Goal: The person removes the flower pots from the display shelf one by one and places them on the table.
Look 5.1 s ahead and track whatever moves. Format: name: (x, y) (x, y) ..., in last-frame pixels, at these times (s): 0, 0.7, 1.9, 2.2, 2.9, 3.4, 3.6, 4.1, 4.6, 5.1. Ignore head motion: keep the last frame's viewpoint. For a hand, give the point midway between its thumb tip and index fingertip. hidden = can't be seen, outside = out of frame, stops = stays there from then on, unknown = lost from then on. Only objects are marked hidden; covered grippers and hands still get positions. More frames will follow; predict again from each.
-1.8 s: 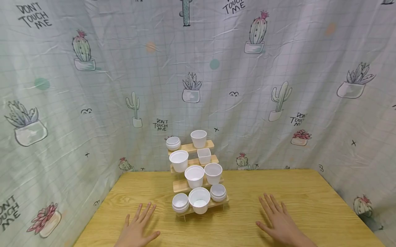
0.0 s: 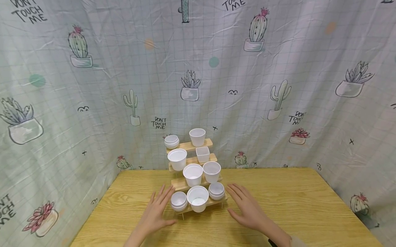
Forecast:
right hand: (224, 198) (218, 194) (211, 194) (210, 195) (208, 193) (208, 193) (209, 193) (211, 192) stops

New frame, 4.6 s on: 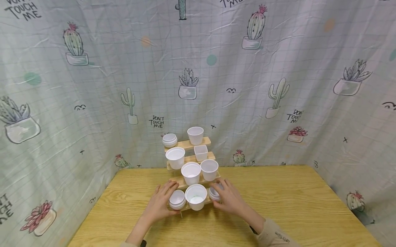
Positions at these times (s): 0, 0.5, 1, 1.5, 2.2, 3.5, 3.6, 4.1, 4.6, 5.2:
small round white pot: (215, 191) (216, 192) (219, 193) (225, 194) (236, 193) (246, 179) (245, 178) (243, 175) (241, 173) (240, 172)
right hand: (209, 193) (209, 194) (212, 194) (218, 195) (229, 194) (239, 179) (239, 179) (236, 176) (235, 174) (235, 171)

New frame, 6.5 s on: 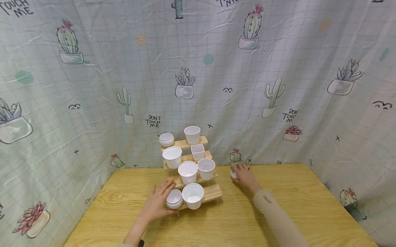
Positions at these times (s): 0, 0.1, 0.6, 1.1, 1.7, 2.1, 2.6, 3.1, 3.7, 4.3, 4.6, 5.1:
right hand: (231, 174) (230, 173) (231, 173) (232, 176) (229, 182) (227, 186) (221, 192) (216, 197) (207, 198) (200, 201) (195, 203) (188, 202)

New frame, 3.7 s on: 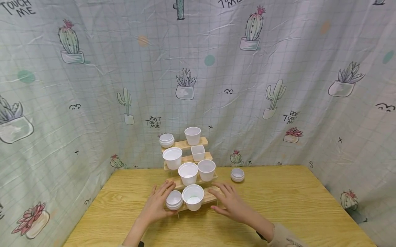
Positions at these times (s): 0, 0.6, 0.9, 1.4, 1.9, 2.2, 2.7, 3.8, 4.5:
right hand: (208, 199) (200, 202) (196, 204) (188, 203) (185, 202) (183, 202) (182, 202) (183, 203) (187, 204)

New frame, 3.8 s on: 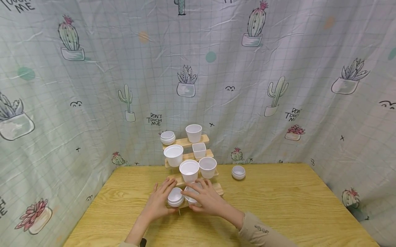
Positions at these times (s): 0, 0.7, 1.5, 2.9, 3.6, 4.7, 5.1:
wide tapered white pot: (194, 194) (198, 195) (204, 196) (220, 197) (230, 197) (249, 190) (254, 185)
right hand: (184, 200) (188, 201) (193, 203) (209, 202) (220, 203) (240, 193) (245, 188)

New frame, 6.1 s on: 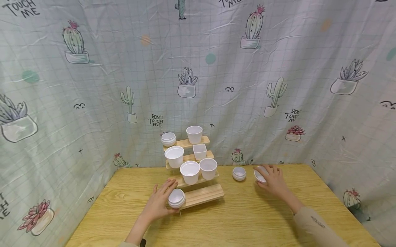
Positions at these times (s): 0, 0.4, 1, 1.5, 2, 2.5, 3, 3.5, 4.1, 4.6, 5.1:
wide tapered white pot: (263, 175) (264, 171) (261, 171) (258, 172) stops
right hand: (253, 175) (256, 171) (253, 171) (249, 171) (246, 171) (246, 170) (247, 171) (249, 174) (247, 179) (241, 185) (232, 191)

